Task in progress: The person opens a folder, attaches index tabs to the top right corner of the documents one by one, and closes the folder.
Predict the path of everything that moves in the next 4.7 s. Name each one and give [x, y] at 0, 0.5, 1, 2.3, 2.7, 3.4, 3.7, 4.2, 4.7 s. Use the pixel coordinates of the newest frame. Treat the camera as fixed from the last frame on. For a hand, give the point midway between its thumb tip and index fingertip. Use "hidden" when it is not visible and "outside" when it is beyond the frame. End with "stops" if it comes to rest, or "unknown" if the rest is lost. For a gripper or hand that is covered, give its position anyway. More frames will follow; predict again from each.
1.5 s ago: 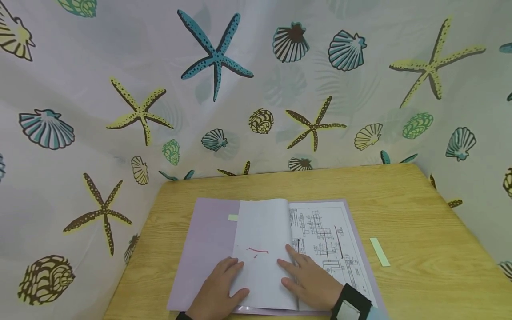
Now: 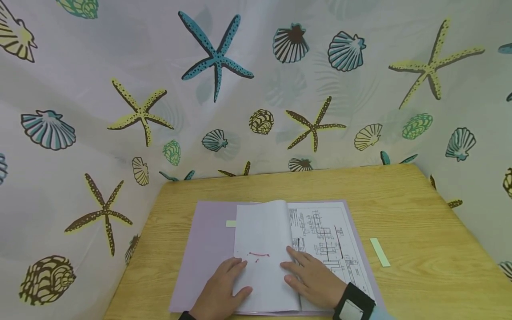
pale green pad of index tabs: [380, 252] [380, 252] [380, 252] [371, 243] [339, 247] [302, 276] [295, 271] stops
left hand: [251, 270] [256, 266] [255, 264] [251, 265] [261, 261] [301, 265] [296, 264] [293, 263] [293, 261]
right hand: [283, 266] [288, 258] [368, 239] [370, 243] [339, 244] [301, 267] [298, 261] stops

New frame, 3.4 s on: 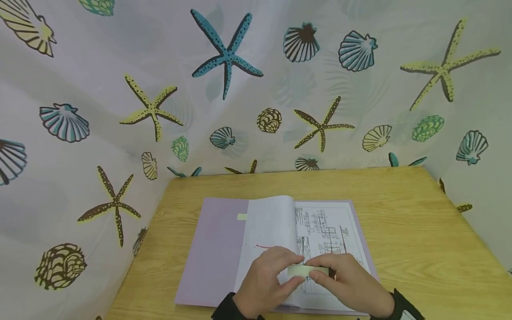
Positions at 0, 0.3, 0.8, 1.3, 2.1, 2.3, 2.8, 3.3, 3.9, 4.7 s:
pale green pad of index tabs: [307, 271] [301, 266] [297, 266] [298, 264] [296, 259] [296, 258] [298, 257] [304, 251] [300, 253] [310, 248]
left hand: [305, 263] [300, 262] [297, 260] [297, 259] [296, 253] [296, 252] [301, 251] [298, 249] [305, 257] [294, 258]
right hand: [305, 265] [302, 259] [301, 259] [302, 257] [308, 254] [309, 253] [311, 252] [313, 242] [308, 253] [318, 246]

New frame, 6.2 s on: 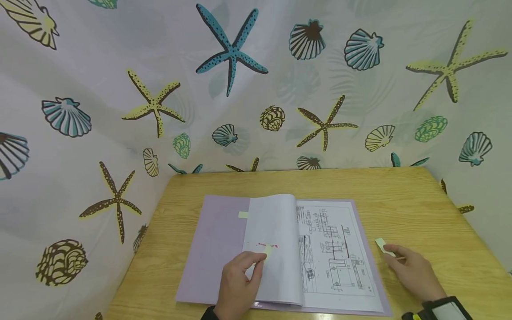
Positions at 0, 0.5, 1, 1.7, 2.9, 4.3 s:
single pale green index tab: [268, 251] [266, 254] [270, 259] [272, 271] hidden [315, 266]
left hand: [266, 254] [268, 257] [271, 260] [276, 265] [310, 274] [312, 260]
right hand: [378, 244] [374, 250] [373, 247] [371, 239] [304, 277] [314, 257]

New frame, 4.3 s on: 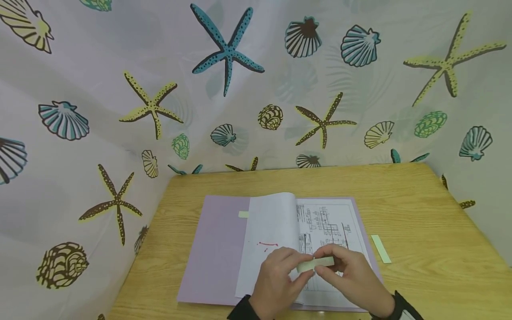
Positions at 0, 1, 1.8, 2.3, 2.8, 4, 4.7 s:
single pale green index tab: [315, 264] [351, 220] [352, 219] [360, 217] [361, 216] [350, 214] [349, 215]
left hand: [312, 258] [316, 278] unknown
right hand: [314, 255] [346, 214] [342, 215] [347, 212] [351, 209] [343, 211] [341, 213]

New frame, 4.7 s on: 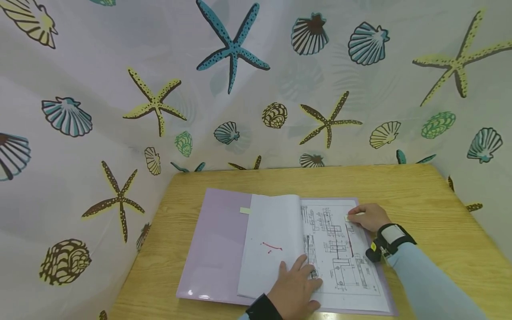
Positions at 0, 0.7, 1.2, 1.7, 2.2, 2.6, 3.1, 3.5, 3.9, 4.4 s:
single pale green index tab: [353, 216] [353, 216] [352, 216] [352, 217] [352, 217] [348, 219] [362, 218] [365, 219] stops
right hand: [345, 213] [345, 214] [345, 214] [345, 214] [345, 215] [349, 211] [334, 224] [336, 225] stops

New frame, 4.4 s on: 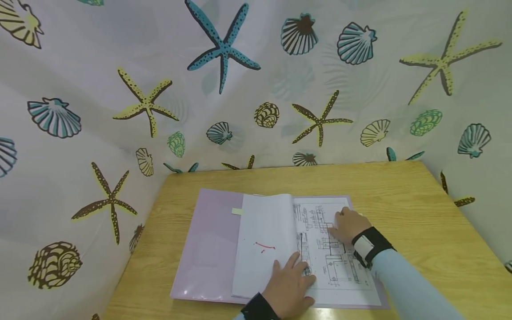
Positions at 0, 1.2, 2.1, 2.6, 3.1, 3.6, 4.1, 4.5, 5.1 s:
right hand: [331, 223] [331, 225] [332, 222] [330, 219] [333, 223] [328, 223] [339, 251] [344, 262] [344, 262]

